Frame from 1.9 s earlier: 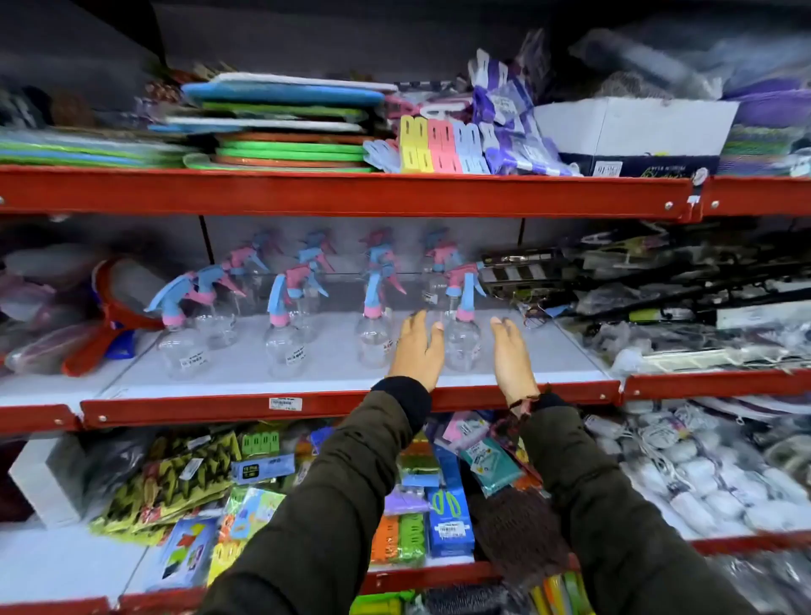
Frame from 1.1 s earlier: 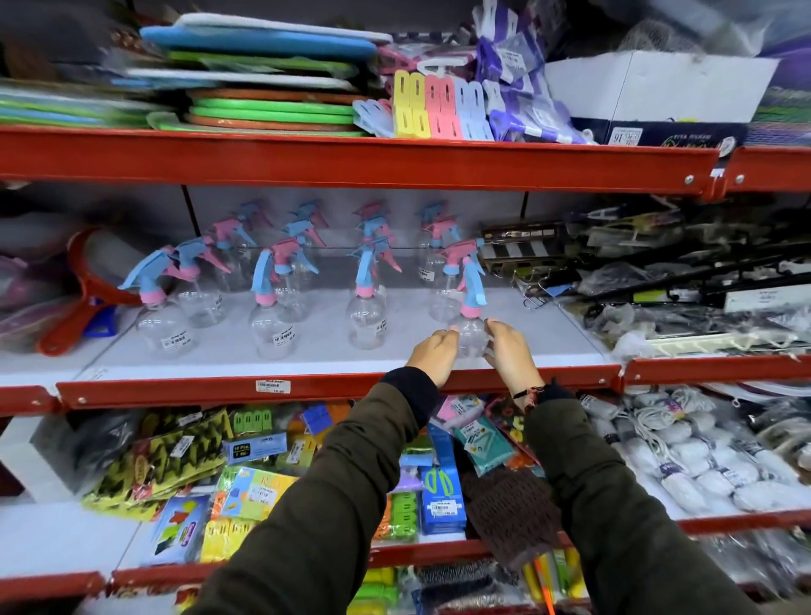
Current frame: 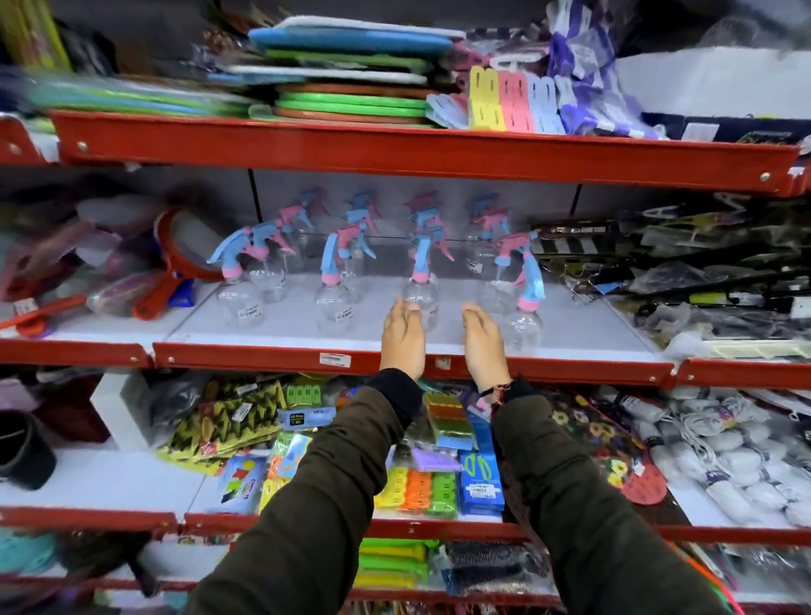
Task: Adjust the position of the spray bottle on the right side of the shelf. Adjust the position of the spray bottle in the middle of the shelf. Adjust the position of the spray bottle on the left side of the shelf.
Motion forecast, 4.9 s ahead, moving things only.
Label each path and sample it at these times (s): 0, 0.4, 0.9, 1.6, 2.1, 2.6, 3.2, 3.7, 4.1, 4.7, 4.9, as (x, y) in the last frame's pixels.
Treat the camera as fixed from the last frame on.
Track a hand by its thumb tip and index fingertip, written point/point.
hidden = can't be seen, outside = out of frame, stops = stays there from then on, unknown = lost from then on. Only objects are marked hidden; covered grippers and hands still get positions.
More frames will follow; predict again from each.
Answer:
clear spray bottle with blue and pink head: (421, 285) (418, 283) (419, 300) stops
clear spray bottle with blue and pink head: (236, 281) (236, 281) (236, 281) (236, 281) (236, 281) (236, 281) (236, 281) (237, 281) (235, 289) (226, 295) (225, 296)
left hand: (413, 306)/(403, 296) (400, 286)/(405, 292) (399, 303)/(411, 317) (348, 312)/(348, 302) (306, 291)/(317, 296) (297, 302)/(314, 315) (228, 298)/(233, 286) (207, 274)/(228, 286) (201, 286)/(225, 300) (182, 296)/(204, 298) (187, 299)/(213, 302)
right hand: (464, 312)/(456, 306) (432, 285)/(419, 290) (437, 303)/(424, 309) (394, 313)/(391, 302) (342, 293)/(335, 294) (343, 309)/(328, 319) (279, 299)/(279, 289) (245, 281)/(236, 292) (244, 295)/(239, 297) (238, 300)/(246, 297) (231, 301)/(231, 302)

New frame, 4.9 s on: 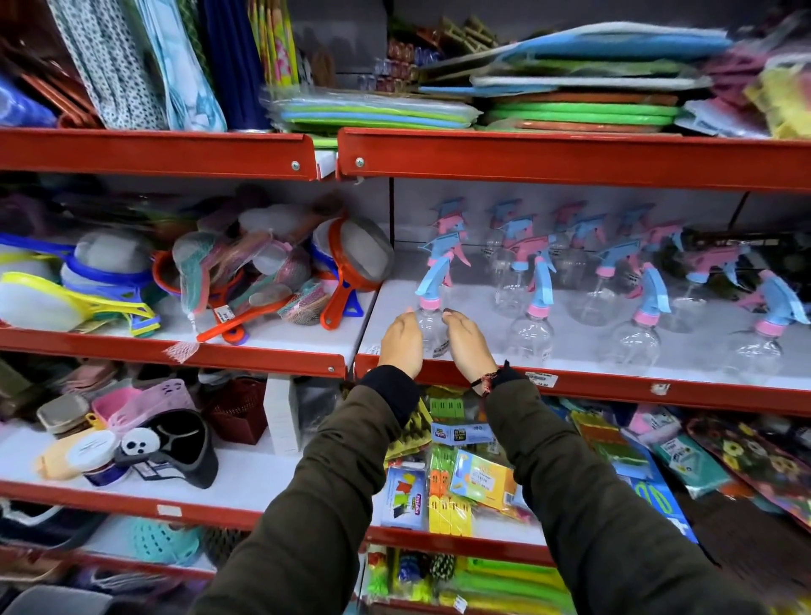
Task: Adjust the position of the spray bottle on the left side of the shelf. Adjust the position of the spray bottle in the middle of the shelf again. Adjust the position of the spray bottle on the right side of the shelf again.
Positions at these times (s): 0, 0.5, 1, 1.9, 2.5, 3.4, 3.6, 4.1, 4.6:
left hand: (408, 314)/(419, 317) (407, 311)/(409, 308) (412, 309)/(418, 308) (530, 334)/(516, 322) (524, 318)/(530, 319) (524, 322)/(506, 309) (554, 338)/(537, 318) (649, 337)/(623, 327) (646, 330)/(635, 327)
right hand: (445, 317)/(433, 317) (461, 322)/(456, 316) (458, 328)/(449, 322) (574, 335)/(567, 320) (569, 338)/(561, 324) (583, 348)/(574, 330) (614, 363)/(601, 340) (688, 342)/(672, 328) (689, 346)/(658, 340)

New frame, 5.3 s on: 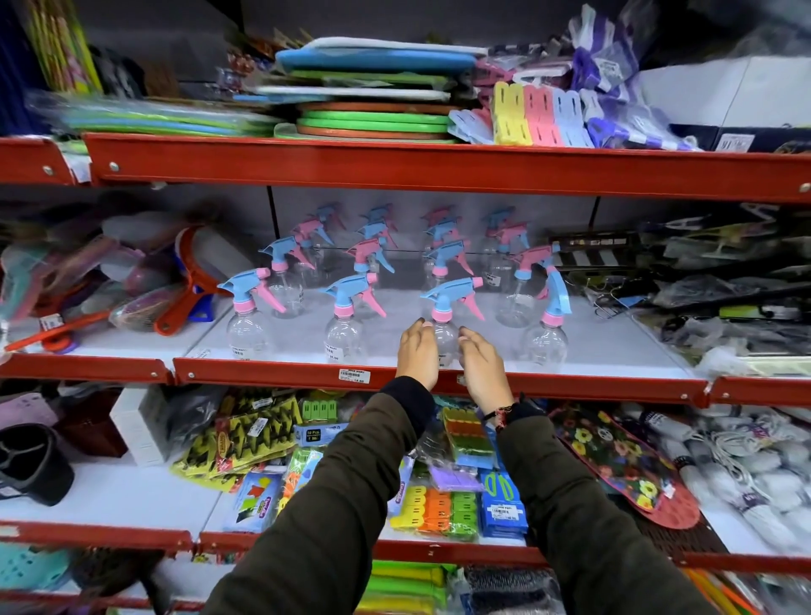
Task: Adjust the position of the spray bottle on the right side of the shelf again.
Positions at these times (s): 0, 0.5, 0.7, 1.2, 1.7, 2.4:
left hand: (427, 329)/(426, 321) (426, 342)/(426, 324) (466, 352)/(469, 334) (533, 330)/(531, 330) (532, 323)/(540, 324) (536, 330)/(526, 324)
right hand: (463, 340)/(458, 328) (498, 358)/(497, 340) (535, 365)/(526, 350) (570, 333)/(556, 331) (586, 343)/(573, 336) (576, 348)/(558, 341)

